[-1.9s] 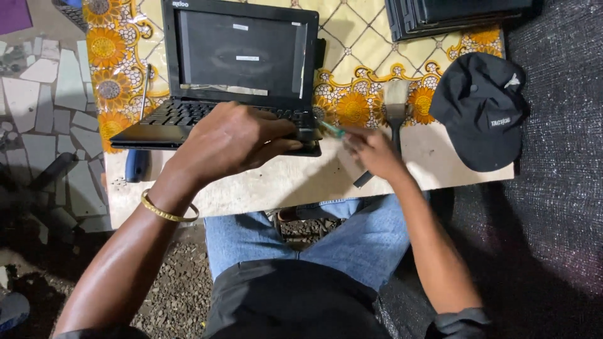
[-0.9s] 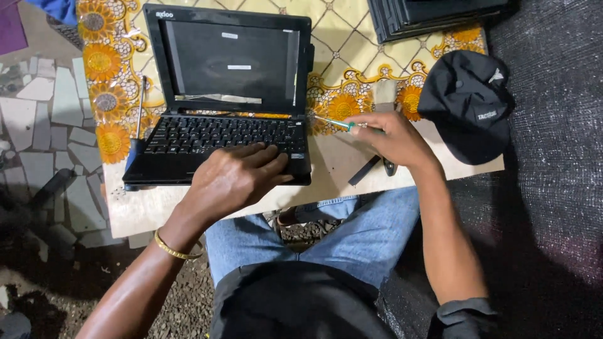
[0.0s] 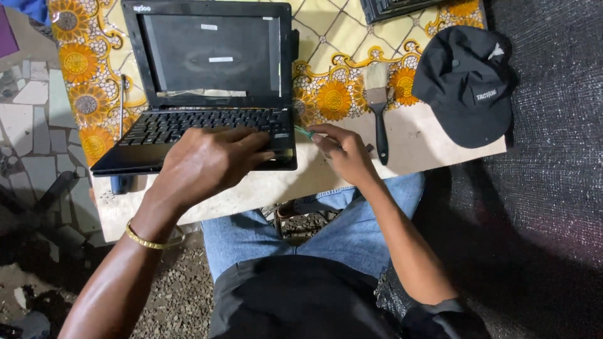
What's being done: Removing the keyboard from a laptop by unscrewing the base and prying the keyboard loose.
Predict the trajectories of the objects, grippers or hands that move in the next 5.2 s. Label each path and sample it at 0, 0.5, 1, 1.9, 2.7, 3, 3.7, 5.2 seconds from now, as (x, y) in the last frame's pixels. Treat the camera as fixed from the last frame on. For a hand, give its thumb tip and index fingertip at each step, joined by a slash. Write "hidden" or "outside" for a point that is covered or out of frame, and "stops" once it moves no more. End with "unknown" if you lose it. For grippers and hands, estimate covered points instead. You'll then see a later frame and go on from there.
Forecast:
black laptop keyboard: (205, 123) (214, 137) (214, 141) (218, 145) (218, 145) (218, 145) (217, 147) (363, 97)
small green screwdriver: (309, 134) (342, 123) (319, 108) (310, 105) (311, 106) (312, 113) (312, 137) (436, 122)
black palm-rest top cover: (146, 157) (179, 178) (178, 183) (219, 164) stops
left hand: (269, 157)/(271, 144) (277, 186)/(274, 169) (276, 191)/(272, 173) (283, 199)/(277, 181) (282, 198)/(276, 180) (282, 198)/(276, 180) (270, 185)/(257, 155) (347, 119)/(330, 98)
right hand: (317, 136)/(306, 128) (342, 124)/(336, 114) (328, 108)/(323, 105) (319, 104)/(309, 102) (320, 107)/(312, 103) (317, 115)/(307, 110) (315, 131)/(311, 131) (420, 137)/(431, 127)

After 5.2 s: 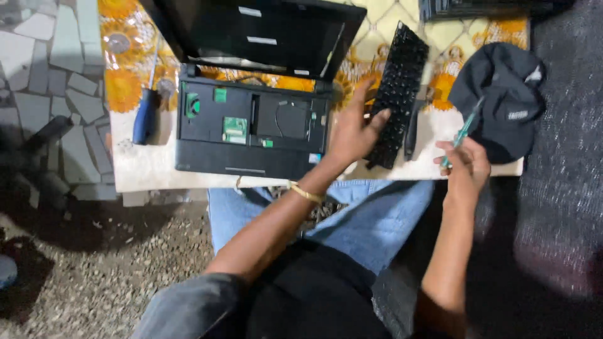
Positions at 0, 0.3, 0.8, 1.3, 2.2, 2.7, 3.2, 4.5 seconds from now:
black laptop keyboard: (398, 96) (386, 91) (386, 91) (386, 91) (394, 93) (520, 27) outside outside
small green screwdriver: (463, 134) (449, 107) (490, 108) (401, 100) (426, 97) outside outside (417, 69)
left hand: (382, 114)/(368, 90) (322, 182)/(328, 170) (184, 166)/(190, 159) (287, 184)/(294, 181) (369, 176)/(352, 138) (360, 178)/(360, 163) (338, 192)/(344, 196) (113, 142)/(119, 141)
right hand: (444, 146)/(455, 138) (440, 127)/(453, 113) (472, 126)/(473, 111) (372, 123)/(410, 113) (381, 117)/(399, 127) (536, 41)/(548, 63) outside (439, 80)/(448, 72)

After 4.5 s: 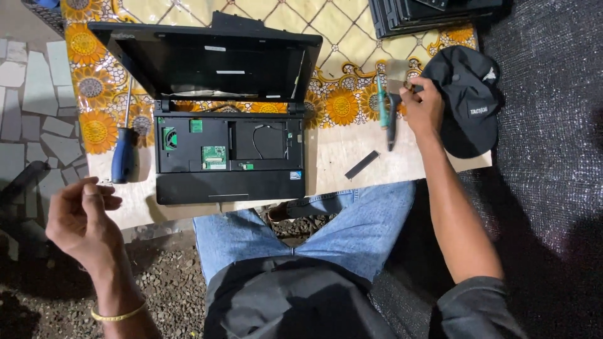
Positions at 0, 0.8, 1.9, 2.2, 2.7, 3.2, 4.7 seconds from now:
blue-handled screwdriver: (125, 133) (125, 133) (125, 133) (125, 133) (125, 136) outside hidden
small dark brown piece: (413, 88) (435, 101) (365, 78) (340, 70) stops
left hand: (87, 185)/(94, 183) (254, 196)/(261, 192) (96, 183)/(101, 181) (98, 200)/(103, 197) (134, 175)/(112, 167) outside (277, 183)/(257, 186)
right hand: (402, 90)/(409, 82) (420, 94)/(426, 92) (326, 91)/(337, 92) (338, 89)/(358, 75) (310, 147)/(319, 138) (315, 159)/(316, 156) (225, 154)/(243, 134)

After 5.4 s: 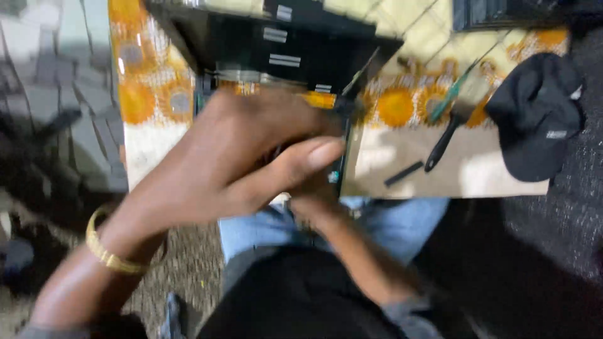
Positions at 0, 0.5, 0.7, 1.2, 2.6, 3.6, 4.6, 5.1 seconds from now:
blue-handled screwdriver: hidden hidden hidden hidden hidden (289, 147) (304, 140) (299, 155)
left hand: (332, 148)/(305, 166) (389, 123)/(357, 128) (380, 124)/(347, 129) (371, 131)/(343, 138) (389, 196)/(361, 161) (328, 156)/(280, 135) (330, 160)/(285, 129) (309, 179)/(325, 144)
right hand: (261, 191)/(282, 190) (279, 187)/(296, 182) (316, 155)/(324, 151) (326, 153)/(333, 148) (285, 122)/(285, 106) (304, 181)/(295, 119) (290, 184)/(308, 128) (296, 165)/(302, 135)

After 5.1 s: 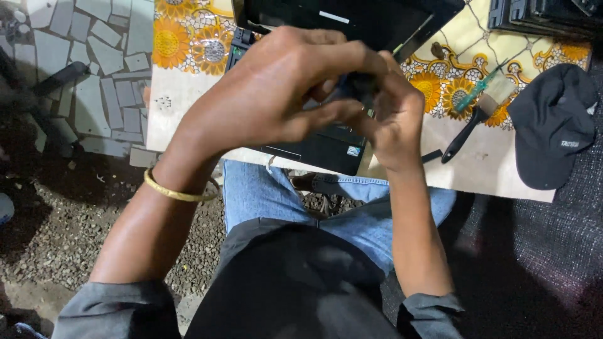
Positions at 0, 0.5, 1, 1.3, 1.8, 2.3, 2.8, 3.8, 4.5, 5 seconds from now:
blue-handled screwdriver: (347, 89) (353, 92) (348, 79) (332, 74) (349, 81) (345, 80) (342, 70) (298, 103) (167, 100) (203, 91)
black palm-rest top cover: (316, 151) (316, 151) (316, 151) (316, 151) (316, 151) (316, 151) (316, 151) (316, 151) (316, 151) (303, 118)
left hand: (358, 110)/(385, 70) (399, 124)/(340, 68) (351, 97)/(370, 53) (356, 87)/(350, 52) (401, 116)/(327, 65) (368, 103)/(336, 65) (373, 68)/(328, 49) (323, 72)/(265, 80) (175, 134)/(153, 139) (200, 126)/(187, 123)
right hand: (337, 104)/(348, 76) (335, 102)/(353, 74) (341, 104)/(353, 71) (326, 101)/(332, 77) (326, 101)/(354, 77) (338, 115)/(337, 87) (320, 124)/(341, 97) (444, 79)/(454, 66) (344, 137)/(353, 125) (309, 167)/(314, 133)

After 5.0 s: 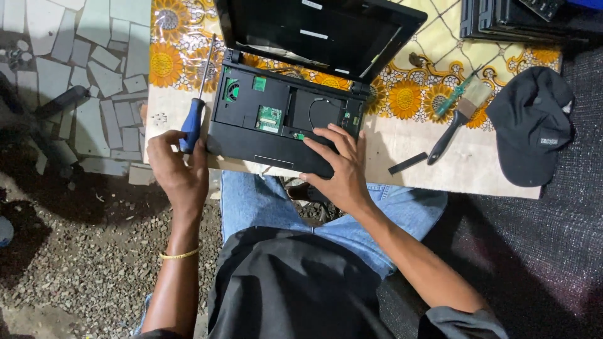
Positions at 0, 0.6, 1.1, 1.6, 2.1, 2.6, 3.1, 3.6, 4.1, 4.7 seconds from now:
black palm-rest top cover: (285, 124) (276, 128) (298, 162) (320, 182) (588, 218) outside outside outside outside outside
left hand: (195, 139)/(182, 136) (200, 147)/(184, 131) (203, 141)/(184, 125) (205, 140)/(186, 126) (202, 137)/(185, 128) (204, 136)/(185, 128) (204, 135)/(185, 126) (205, 136)/(185, 127) (206, 138)/(187, 127) (212, 146)/(195, 129)
right hand: (300, 173)/(303, 141) (310, 182)/(309, 143) (341, 204)/(322, 166) (361, 219)/(339, 193) (537, 284)/(517, 216) outside outside/(427, 0) outside/(355, 21) (424, 33)/(405, 37) (357, 121)/(369, 106)

